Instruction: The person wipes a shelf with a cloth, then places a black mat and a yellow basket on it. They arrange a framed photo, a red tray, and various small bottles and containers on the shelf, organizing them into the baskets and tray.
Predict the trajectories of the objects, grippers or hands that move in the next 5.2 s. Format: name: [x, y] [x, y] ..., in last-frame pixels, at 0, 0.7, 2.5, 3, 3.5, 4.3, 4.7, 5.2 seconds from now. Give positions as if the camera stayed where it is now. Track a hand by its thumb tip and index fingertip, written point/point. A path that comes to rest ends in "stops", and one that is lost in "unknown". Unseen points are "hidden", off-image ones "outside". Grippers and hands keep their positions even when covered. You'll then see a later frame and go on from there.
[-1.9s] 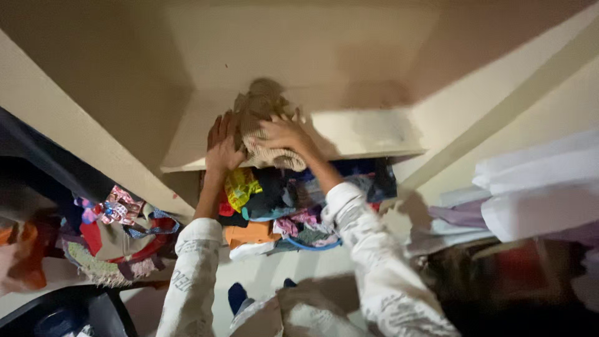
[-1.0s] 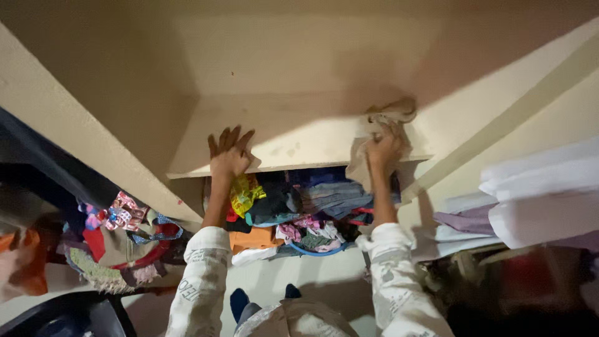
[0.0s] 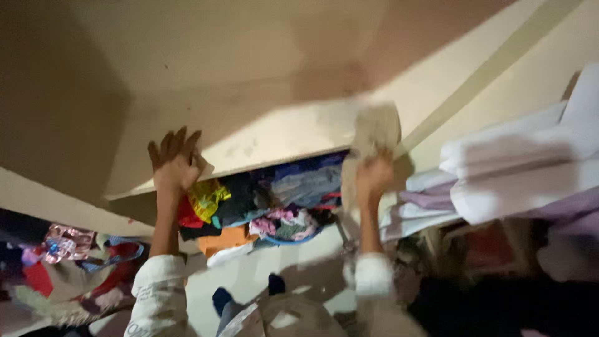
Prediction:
beige cloth: [373, 150] [270, 150] hidden [378, 164] [459, 76] [343, 104] [300, 115] [192, 166]
left hand: [197, 154]/[196, 132] [174, 150]/[180, 136] [255, 289]/[258, 272] [256, 291]/[263, 272] [247, 291]/[254, 275] [233, 299]/[245, 281] [231, 297]/[249, 281] [233, 296]/[247, 277]
right hand: [369, 157]/[376, 140] [252, 158]/[258, 143] unknown

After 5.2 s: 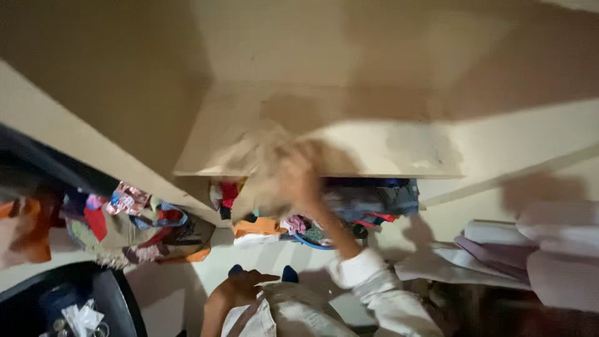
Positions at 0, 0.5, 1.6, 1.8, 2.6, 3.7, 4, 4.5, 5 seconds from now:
beige cloth: [260, 168] [334, 104] [407, 159] [451, 148] [460, 97] [333, 141] [341, 162] [409, 135] [345, 161]
left hand: [262, 296]/[277, 280] [236, 301]/[253, 287] [267, 301]/[282, 293] [270, 305]/[281, 300] [250, 306]/[258, 291] [331, 176]/[326, 139] [333, 181]/[332, 149] [325, 164]/[329, 140] [307, 189]/[320, 162]
right hand: [267, 174]/[267, 163] [269, 110]/[273, 102] [395, 160]/[416, 147] [428, 142]/[443, 138] [396, 107]/[405, 94] [339, 178]/[333, 137] [349, 178]/[347, 146] [410, 156]/[423, 133] [355, 180]/[360, 158]

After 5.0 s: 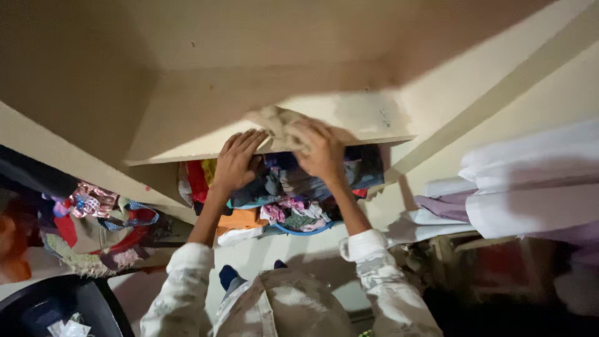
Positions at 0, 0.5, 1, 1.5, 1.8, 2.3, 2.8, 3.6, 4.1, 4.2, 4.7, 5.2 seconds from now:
beige cloth: [284, 127] [372, 95] [243, 124] [324, 100] [286, 114] [240, 228] [194, 247] outside outside outside outside outside
left hand: [256, 162]/[265, 132] [254, 172]/[263, 133] [240, 180]/[246, 164] [204, 178]/[190, 140] [212, 185]/[198, 145] [201, 249]/[197, 222] [161, 277]/[138, 262] outside outside outside outside outside
right hand: [297, 145]/[297, 122] [362, 116]/[371, 92] [248, 148]/[244, 123] [315, 121]/[322, 96] [276, 151]/[275, 127] [225, 244]/[218, 218] [164, 295]/[148, 251] outside outside outside outside outside

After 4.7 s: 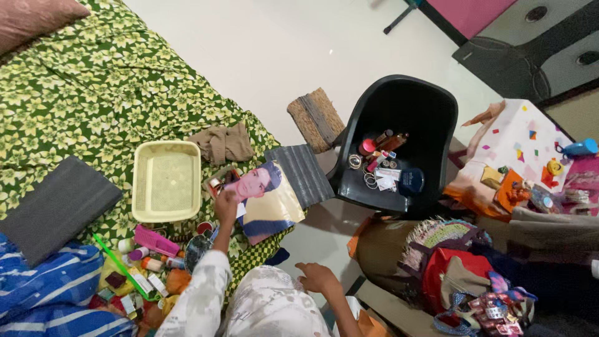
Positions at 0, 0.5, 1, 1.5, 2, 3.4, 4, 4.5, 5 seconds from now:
black rectangular mat: [58, 210] [58, 210] [58, 210] [58, 210] [41, 170] outside outside outside outside
left hand: [233, 189]/[233, 187] [214, 273]/[211, 265] [95, 265]/[94, 257] [28, 239]/[36, 241] [71, 191]/[66, 186] outside outside outside outside
right hand: [300, 280]/[297, 266] [305, 297]/[299, 286] [242, 295]/[238, 292] [228, 264]/[232, 262] [232, 237]/[242, 230] outside outside outside outside

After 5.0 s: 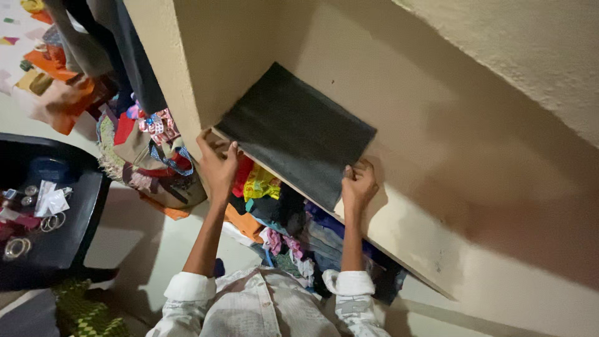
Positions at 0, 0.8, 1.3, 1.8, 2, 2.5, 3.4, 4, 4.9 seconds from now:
left hand: [233, 144]/[210, 128] [276, 146]/[275, 124] [301, 147]/[301, 123] [301, 146]/[301, 124] [301, 142]/[303, 121] [265, 204]/[259, 175] outside outside outside
right hand: [348, 169]/[357, 161] [338, 160]/[352, 148] [335, 157]/[349, 145] [320, 158]/[331, 140] [319, 154]/[327, 137] [297, 189]/[296, 170] outside outside outside/[155, 333]

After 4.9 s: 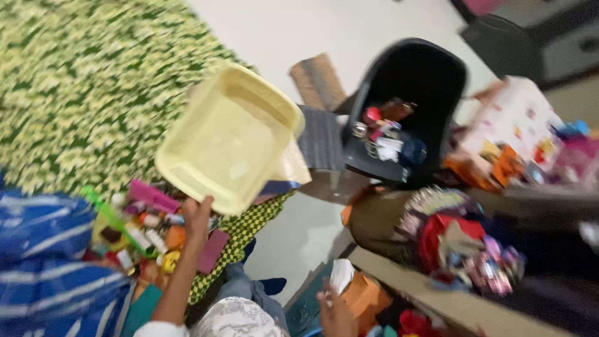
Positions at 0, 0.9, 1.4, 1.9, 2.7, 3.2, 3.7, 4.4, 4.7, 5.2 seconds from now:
yellow plastic basket: [230, 139] outside outside outside outside outside outside outside outside outside
left hand: [213, 198]/[212, 193] outside outside outside outside outside outside outside outside outside
right hand: [324, 298]/[329, 282] outside outside outside outside outside outside outside outside outside

